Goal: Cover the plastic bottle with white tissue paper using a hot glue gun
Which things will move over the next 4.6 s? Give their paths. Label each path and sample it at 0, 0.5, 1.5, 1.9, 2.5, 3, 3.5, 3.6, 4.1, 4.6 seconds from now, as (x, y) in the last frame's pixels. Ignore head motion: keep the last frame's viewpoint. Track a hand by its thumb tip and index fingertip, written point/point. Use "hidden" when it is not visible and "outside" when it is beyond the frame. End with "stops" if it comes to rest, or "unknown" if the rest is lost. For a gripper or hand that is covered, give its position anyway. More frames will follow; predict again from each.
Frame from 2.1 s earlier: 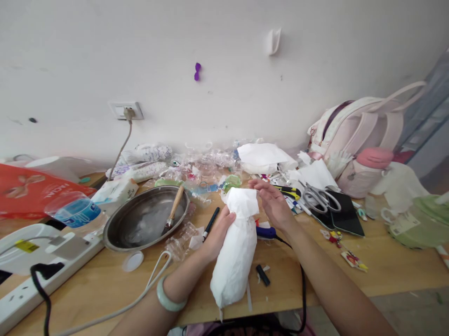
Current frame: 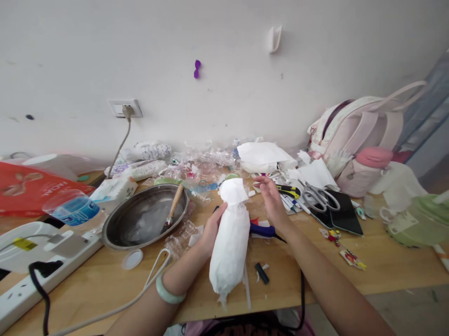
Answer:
plastic bottle wrapped in white tissue: (231, 240) (228, 231) (227, 245) (226, 248) (229, 246) (235, 242) stops
left hand: (230, 203)/(243, 209) (216, 197)/(239, 202) (220, 204)/(244, 219) (223, 204)/(243, 215) (227, 206)/(242, 218) (225, 206)/(246, 216) (229, 207)/(243, 211) (228, 205)/(240, 205) (224, 201)/(242, 208) (225, 207)/(245, 215)
right hand: (260, 186)/(256, 181) (251, 190)/(250, 199) (242, 206)/(240, 202) (242, 207)/(243, 206) (245, 216)/(240, 197) (243, 209)/(239, 199) (242, 207)/(239, 197) (242, 206)/(239, 197) (246, 193)/(244, 196) (264, 169)/(265, 161)

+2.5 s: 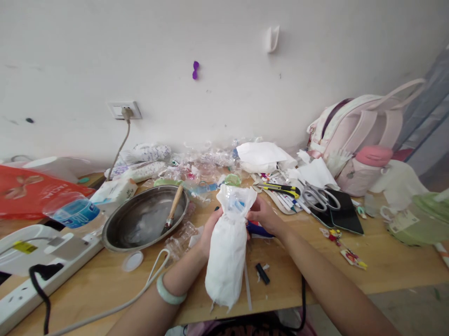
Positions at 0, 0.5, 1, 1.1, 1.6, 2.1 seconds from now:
left hand: (226, 206)/(241, 219) (224, 206)/(245, 216) (228, 207)/(243, 211) (227, 206)/(239, 206) (223, 202)/(241, 208) (224, 207)/(244, 216)
right hand: (245, 216)/(239, 197) (243, 209)/(239, 200) (241, 207)/(238, 198) (241, 207)/(238, 198) (246, 193)/(243, 197) (263, 169)/(265, 161)

